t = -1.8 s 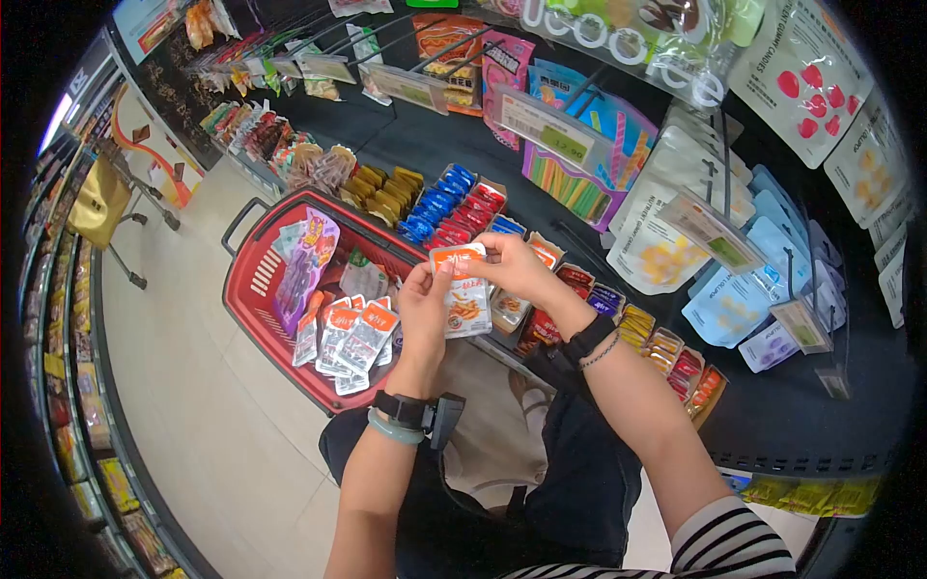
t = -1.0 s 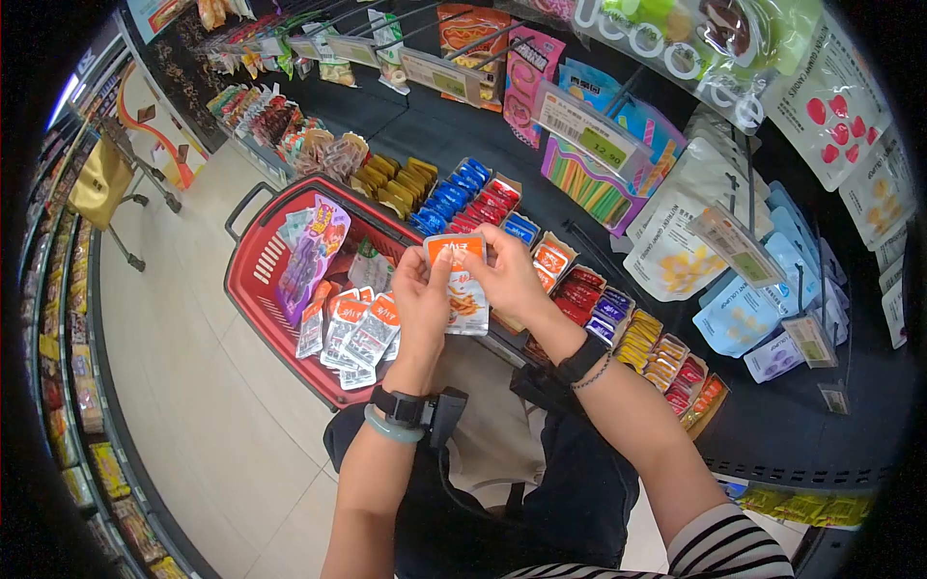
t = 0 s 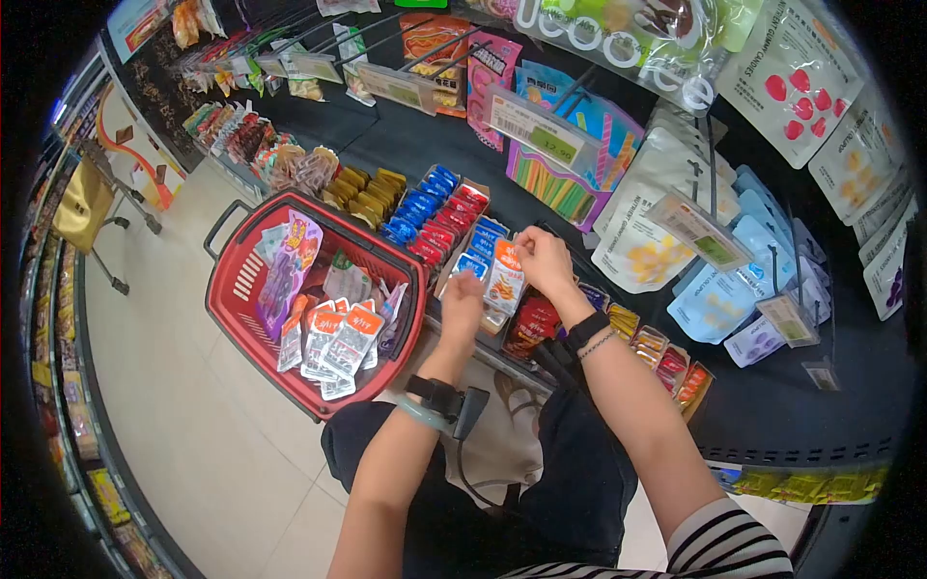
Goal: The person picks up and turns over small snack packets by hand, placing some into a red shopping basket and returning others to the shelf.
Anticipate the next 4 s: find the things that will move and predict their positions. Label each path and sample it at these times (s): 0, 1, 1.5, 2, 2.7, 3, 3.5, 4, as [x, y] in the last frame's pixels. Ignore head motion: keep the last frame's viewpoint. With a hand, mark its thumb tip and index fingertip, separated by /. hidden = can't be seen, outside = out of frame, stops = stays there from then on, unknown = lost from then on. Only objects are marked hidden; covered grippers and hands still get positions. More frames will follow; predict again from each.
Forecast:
orange and white snack packet: [352, 340] [352, 340] [352, 340] [352, 340] [347, 320] [349, 304] [390, 290] [437, 282]
left hand: [477, 285]/[473, 274] [494, 290]/[498, 292] [510, 286]/[506, 284] [475, 286]/[472, 281] [358, 353]/[318, 322] [371, 327]/[311, 304] [421, 315]/[351, 282] [429, 303]/[427, 276]
right hand: [519, 247]/[522, 245] [534, 264]/[535, 244] [537, 262]/[535, 242] [484, 256]/[480, 243] [367, 312]/[365, 293] [363, 283]/[358, 251] [408, 268]/[397, 243] [447, 249]/[429, 230]

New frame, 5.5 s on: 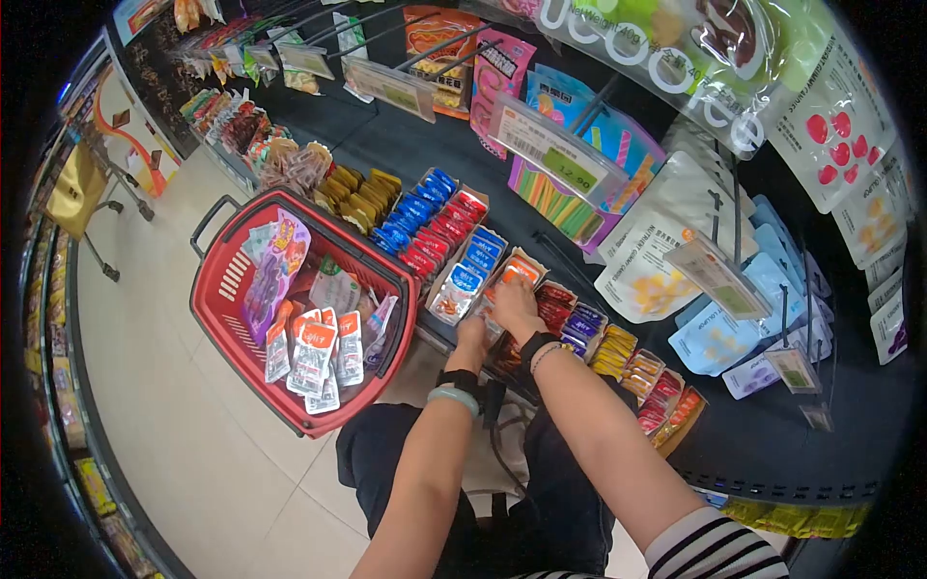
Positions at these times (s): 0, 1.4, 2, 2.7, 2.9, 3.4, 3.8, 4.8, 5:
orange and white snack packet: [310, 358] [310, 358] [310, 358] [310, 358] [310, 358] [310, 358] [310, 358] [299, 333] [304, 330]
bunch of orange and white snack packets: [514, 278] [514, 277] [521, 279] [522, 281] [522, 282] [518, 285] [512, 294] [506, 312] [506, 312]
left hand: [483, 310]/[487, 313] [511, 292]/[510, 288] [518, 303]/[513, 289] [528, 306]/[522, 292] [521, 307]/[510, 298] [503, 314]/[498, 306] [497, 317]/[497, 317] [311, 363]/[263, 333] [324, 364]/[257, 333]
right hand: [497, 305]/[499, 289] [518, 284]/[531, 269] [531, 277]/[541, 268] [543, 271]/[544, 266] [539, 275]/[545, 266] [535, 276]/[545, 256] [538, 265]/[545, 246] [320, 320]/[333, 296] [319, 320]/[316, 301]

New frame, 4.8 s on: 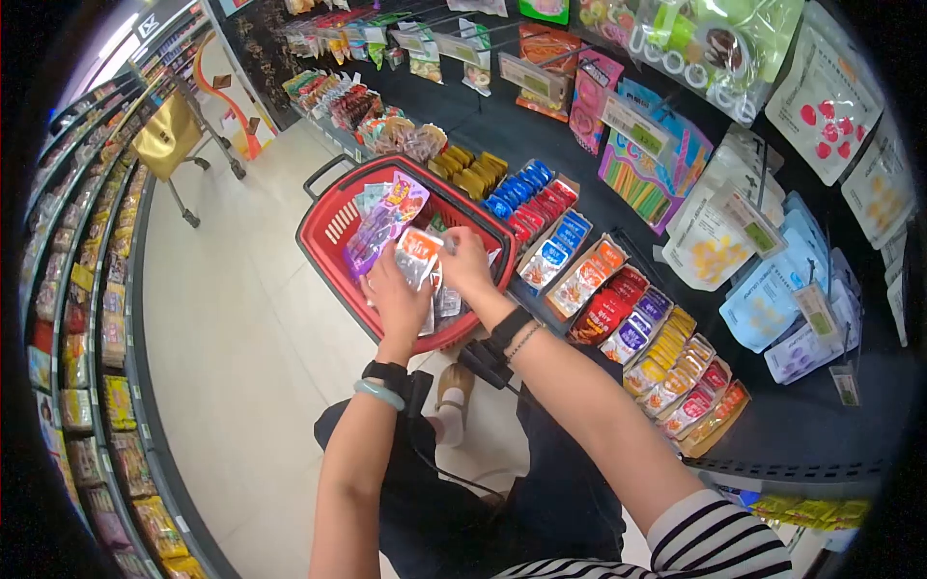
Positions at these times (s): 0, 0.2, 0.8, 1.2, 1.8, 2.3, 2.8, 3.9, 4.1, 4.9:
orange and white snack packet: [414, 259] [432, 243] [510, 209] [534, 206] [589, 256] [577, 282] [577, 283] hidden hidden hidden
bunch of orange and white snack packets: [587, 276] [587, 276] [587, 276] [587, 276] [587, 276] [587, 276] [587, 276] [585, 258] stops
left hand: [423, 281]/[390, 244] [450, 266]/[405, 224] [530, 229]/[483, 177] [555, 229]/[511, 173] [553, 241]/[557, 245] [568, 279]/[571, 284] [569, 288]/[576, 288] [574, 287]/[581, 284] [579, 282]/[584, 278] [571, 283]/[575, 286]
right hand: [439, 246]/[453, 231] [453, 230]/[451, 219] [536, 193]/[526, 179] [565, 189]/[551, 176] [609, 237]/[607, 228] [589, 269]/[587, 261] [585, 272]/[582, 263] [600, 263]/[605, 248] [600, 264]/[606, 249] [612, 250]/[617, 241]

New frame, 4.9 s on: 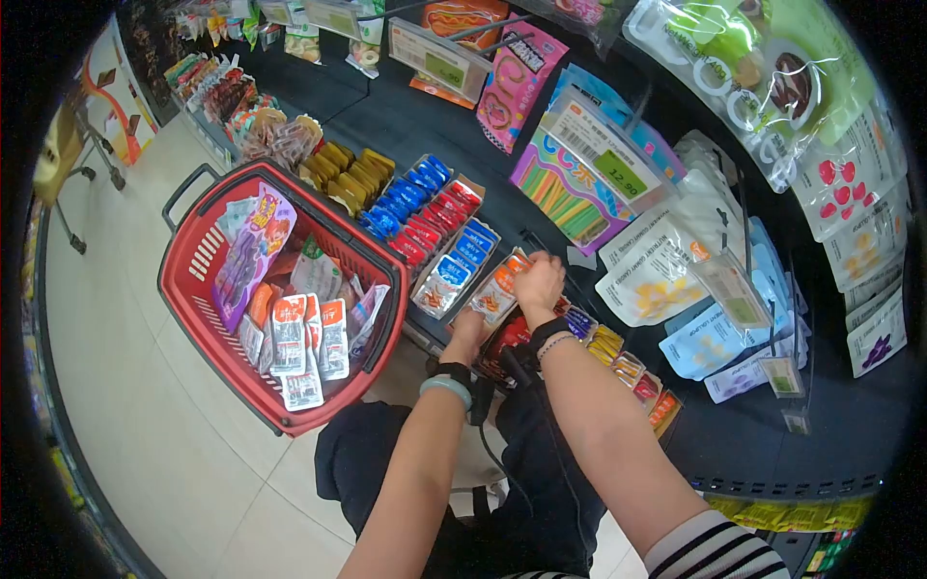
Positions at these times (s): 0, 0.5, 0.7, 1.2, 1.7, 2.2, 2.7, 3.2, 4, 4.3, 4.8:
orange and white snack packet: [288, 334] [288, 334] [288, 334] [288, 334] [298, 316] [310, 295] [362, 308] [396, 308] [397, 313] [398, 313] [411, 283]
bunch of orange and white snack packets: [500, 289] [502, 285] [502, 287] [500, 299] [522, 396] stops
left hand: [477, 306]/[483, 306] [487, 301]/[488, 293] [486, 304]/[487, 300] [483, 313]/[482, 311] [322, 321]/[293, 299] [296, 333]/[293, 326] [348, 309]/[347, 302] [381, 288]/[386, 287] [386, 298]/[388, 299] [387, 298]/[389, 299] [413, 312]/[410, 301]
right hand: [527, 271]/[533, 259] [532, 273]/[535, 261] [531, 270]/[535, 258] [528, 257]/[529, 246] [382, 291]/[375, 283] [341, 296]/[355, 270] [362, 299]/[361, 285] [401, 295]/[401, 284] [401, 299]/[404, 295] [400, 299]/[407, 295] [432, 259]/[428, 256]

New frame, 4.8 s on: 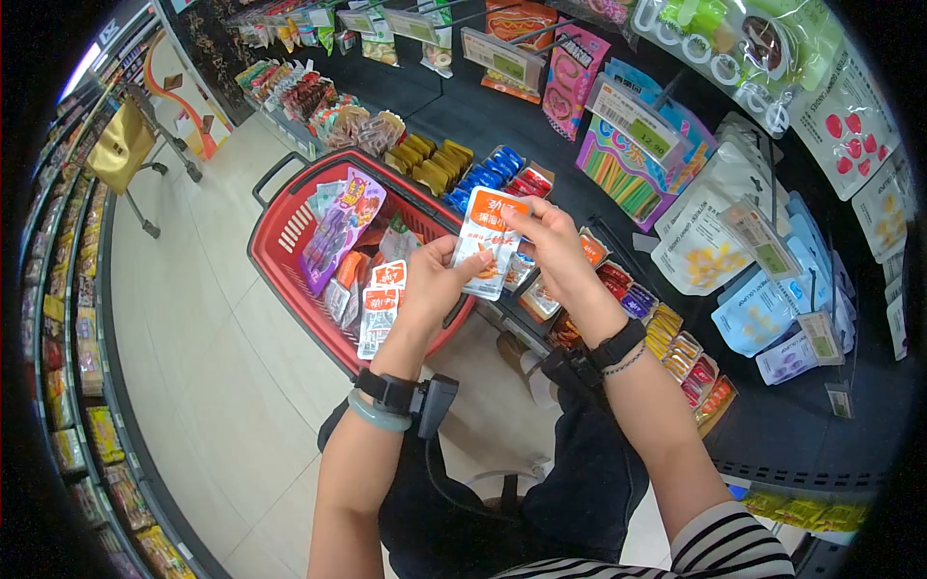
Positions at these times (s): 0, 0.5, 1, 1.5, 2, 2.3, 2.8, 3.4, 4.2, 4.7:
orange and white snack packet: [488, 243] [564, 263] [557, 279] hidden hidden hidden hidden hidden hidden hidden
orange and white snack packet: [378, 324] [378, 324] [378, 324] [378, 324] [388, 304] [409, 257] [443, 255] [459, 249] [556, 273] [555, 281]
left hand: [490, 258]/[488, 251] [547, 279]/[547, 271] [554, 290]/[556, 289] [433, 266]/[409, 243] [400, 327]/[366, 277] [433, 287]/[387, 233] [472, 271]/[406, 222] [485, 265]/[431, 219] [528, 275]/[537, 273] [529, 273]/[543, 276]
right hand: [507, 211]/[503, 211] [584, 231]/[583, 230] [577, 255]/[575, 247] [470, 248]/[468, 248] [412, 293]/[412, 284] [422, 242]/[415, 234] [475, 234]/[461, 218] [485, 239]/[481, 231] [575, 252]/[575, 241] [566, 261]/[560, 252]

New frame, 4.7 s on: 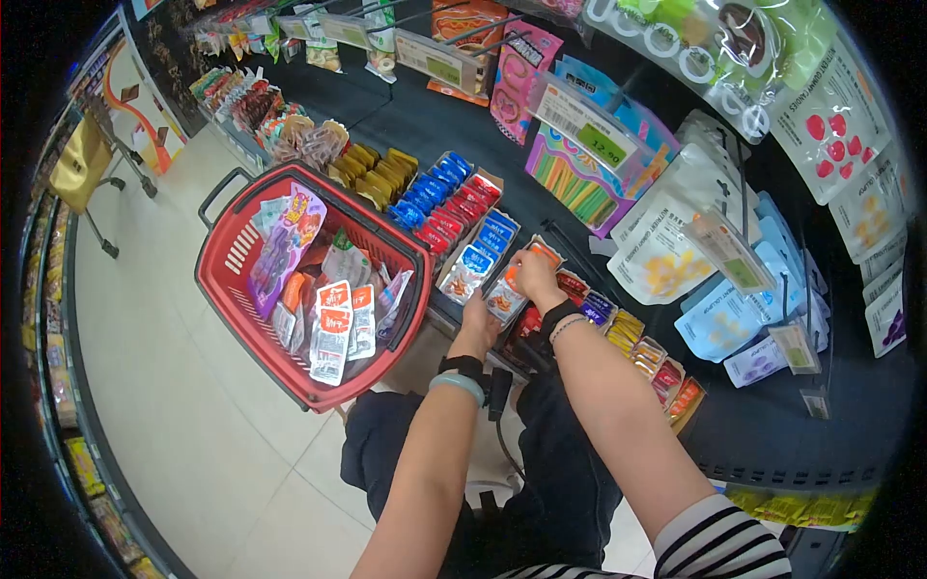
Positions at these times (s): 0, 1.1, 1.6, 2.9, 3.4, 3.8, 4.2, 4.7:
orange and white snack packet: [329, 346] [334, 293] [353, 305] [513, 291] [502, 307] hidden hidden hidden
orange and white snack packet: [333, 301] [333, 301] [333, 301] [333, 301] [333, 301] [328, 323] [324, 305] [307, 332]
left hand: [479, 286]/[494, 288] [324, 316]/[319, 305] [333, 288]/[348, 276] [493, 310]/[497, 314] [471, 282]/[474, 276] [349, 326]/[319, 309] [307, 312]/[312, 299] [305, 303]/[321, 298]
right hand: [518, 271]/[512, 262] [353, 298]/[353, 283] [360, 273]/[362, 252] [540, 271]/[537, 270] [506, 255]/[506, 253] [373, 310]/[367, 302] [339, 281]/[351, 262] [337, 270]/[327, 271]

